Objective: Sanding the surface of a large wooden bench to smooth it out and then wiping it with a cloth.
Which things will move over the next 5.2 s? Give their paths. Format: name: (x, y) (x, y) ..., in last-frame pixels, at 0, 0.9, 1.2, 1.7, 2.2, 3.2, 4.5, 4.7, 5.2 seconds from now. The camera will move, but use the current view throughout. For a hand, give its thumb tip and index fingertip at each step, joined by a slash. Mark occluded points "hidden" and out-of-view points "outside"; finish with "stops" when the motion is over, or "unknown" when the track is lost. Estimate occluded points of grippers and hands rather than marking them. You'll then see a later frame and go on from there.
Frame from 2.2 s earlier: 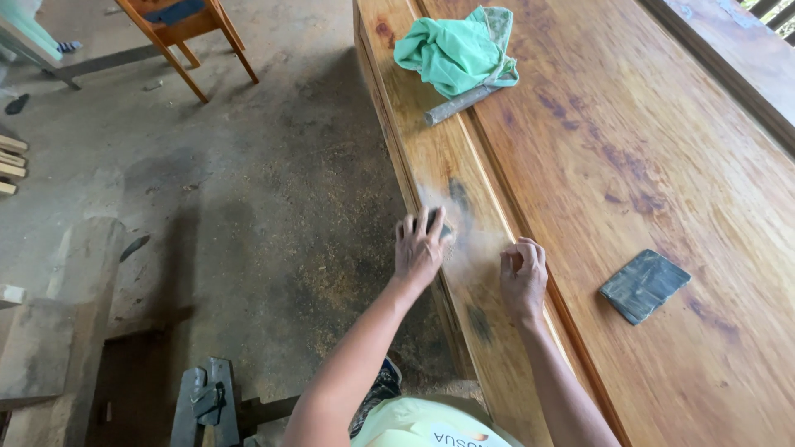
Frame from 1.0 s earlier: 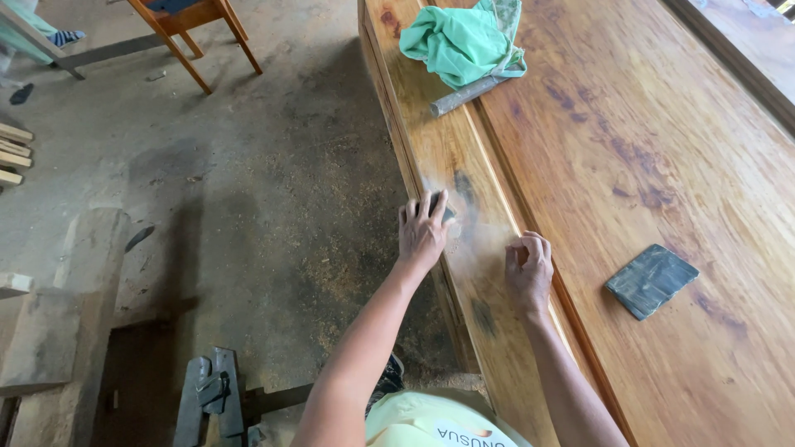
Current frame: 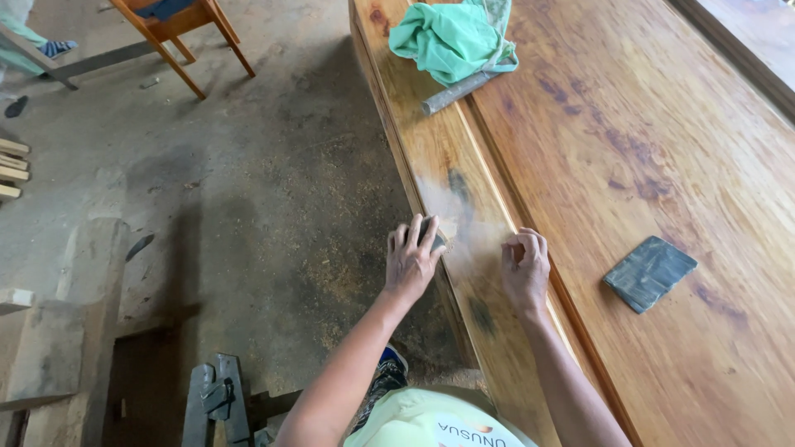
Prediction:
small wooden sanding block: (431, 236) (443, 235) (435, 210) (440, 212) (437, 209) (442, 214) (442, 217) (446, 227) (446, 233)
left hand: (444, 245)/(437, 217) (452, 246)/(447, 217) (445, 220)/(440, 195) (451, 222)/(444, 195) (448, 217)/(443, 190) (453, 223)/(448, 196) (455, 226)/(449, 199) (461, 235)/(454, 206) (457, 245)/(452, 215)

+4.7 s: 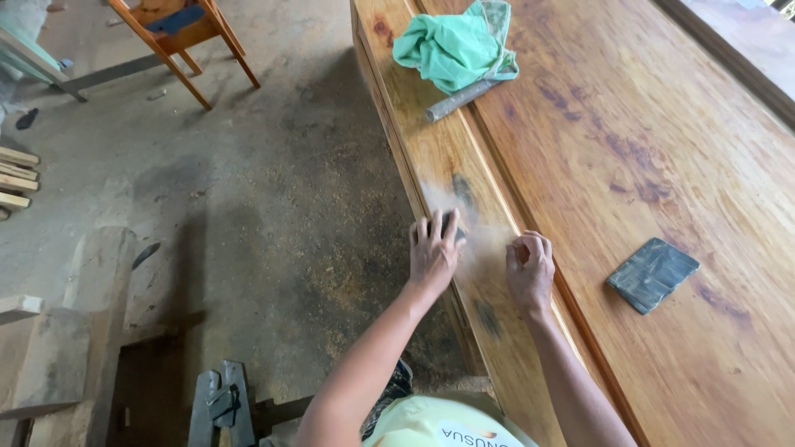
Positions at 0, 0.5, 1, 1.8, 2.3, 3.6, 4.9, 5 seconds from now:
small wooden sanding block: (451, 230) (451, 236) (446, 233) (438, 212) (448, 214) (448, 206) (449, 211) (449, 205)
left hand: (466, 237)/(458, 209) (462, 247)/(456, 218) (459, 242)/(452, 215) (449, 221)/(441, 195) (459, 221)/(454, 195) (460, 216)/(454, 188) stops

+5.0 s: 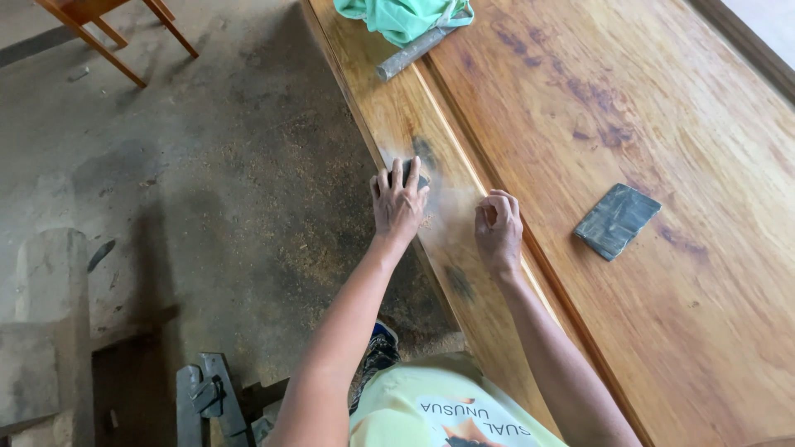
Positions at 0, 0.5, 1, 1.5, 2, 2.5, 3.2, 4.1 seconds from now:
small wooden sanding block: (414, 176) (415, 179) (414, 187) (409, 193) (408, 196) (407, 204) (401, 192) (422, 204)
left hand: (427, 187)/(417, 158) (427, 187)/(418, 161) (427, 195)/(418, 168) (423, 203)/(414, 176) (422, 204)/(413, 180) (419, 213)/(409, 186) (417, 198)/(408, 174) (435, 214)/(427, 186)

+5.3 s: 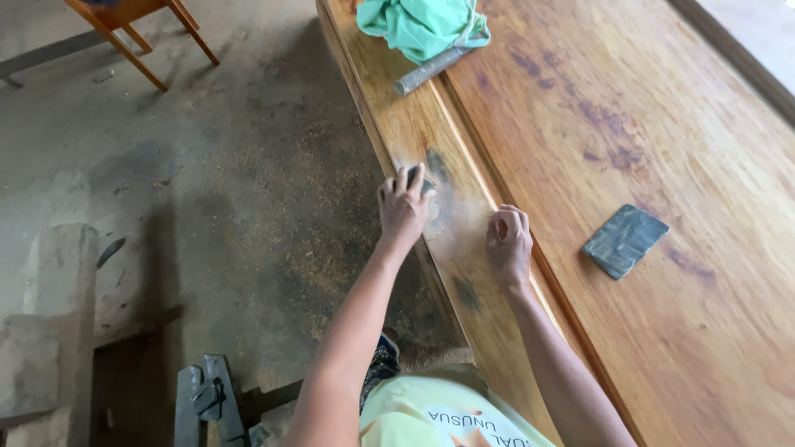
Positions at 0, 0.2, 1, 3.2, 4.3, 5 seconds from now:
small wooden sanding block: (419, 183) (386, 199) (342, 216) (256, 289) (298, 313) (243, 331)
mint green cloth: (422, 25) (422, 25) (422, 25) outside (481, 245) (272, 132)
left hand: (431, 189)/(423, 164) (375, 180)/(382, 186) (316, 201)/(336, 209) (241, 271)/(260, 278) (282, 299)/(297, 305) (220, 320)/(242, 316)
right hand: (492, 223)/(493, 219) (493, 225)/(495, 221) (414, 99)/(461, 31) outside (460, 272)/(483, 227) (299, 130)/(297, 107)

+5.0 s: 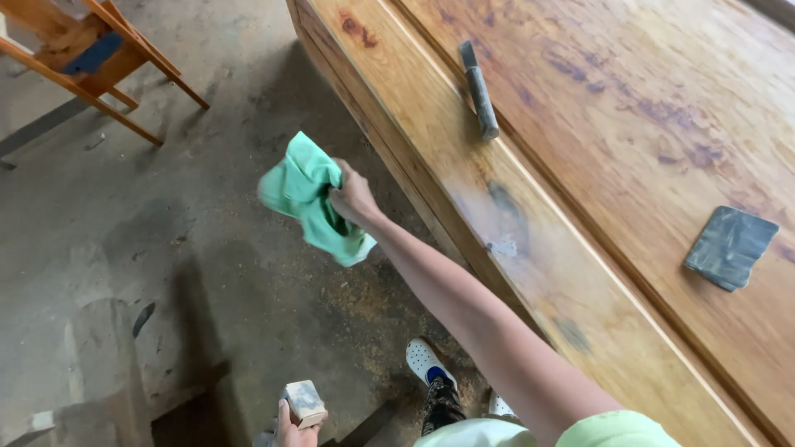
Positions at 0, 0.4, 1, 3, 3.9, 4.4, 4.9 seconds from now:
small wooden sanding block: (304, 404) (323, 397) (327, 405) (316, 376) (373, 361) (376, 361) (345, 367)
mint green cloth: (313, 199) (476, 209) (460, 209) (442, 83) (425, 78) stops
left hand: (280, 398)/(298, 386) (299, 392)/(315, 389) (304, 397)/(324, 390) (296, 367)/(312, 365) (347, 359)/(369, 343) (348, 357)/(369, 341) (317, 370)/(336, 356)
right hand: (340, 191)/(332, 165) (496, 201)/(484, 189) (460, 205)/(464, 183) (463, 70)/(494, 33) (488, 292)/(500, 249) (492, 294)/(498, 254) (358, 332)/(357, 276)

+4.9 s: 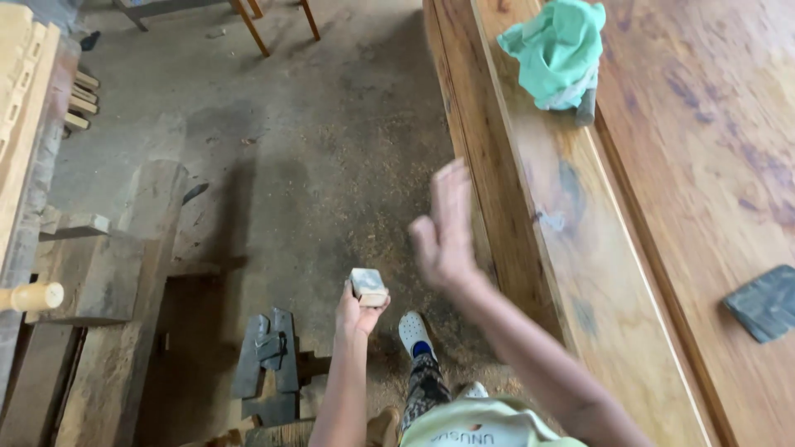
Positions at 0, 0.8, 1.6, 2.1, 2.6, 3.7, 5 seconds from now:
small wooden sanding block: (368, 287) (444, 235) (556, 208) (546, 207) (549, 200) (538, 185) (540, 183)
left hand: (345, 277)/(363, 276) (440, 219)/(443, 224) (564, 220)/(570, 195) (552, 218)/(560, 194) (554, 213)/(561, 189) (548, 205)/(552, 179) (549, 201)/(553, 175)
right hand: (414, 221)/(433, 173) (576, 229)/(603, 203) (660, 230)/(662, 212) (661, 229)/(665, 212) (657, 229)/(661, 211) (652, 227)/(656, 208) (649, 228)/(656, 207)

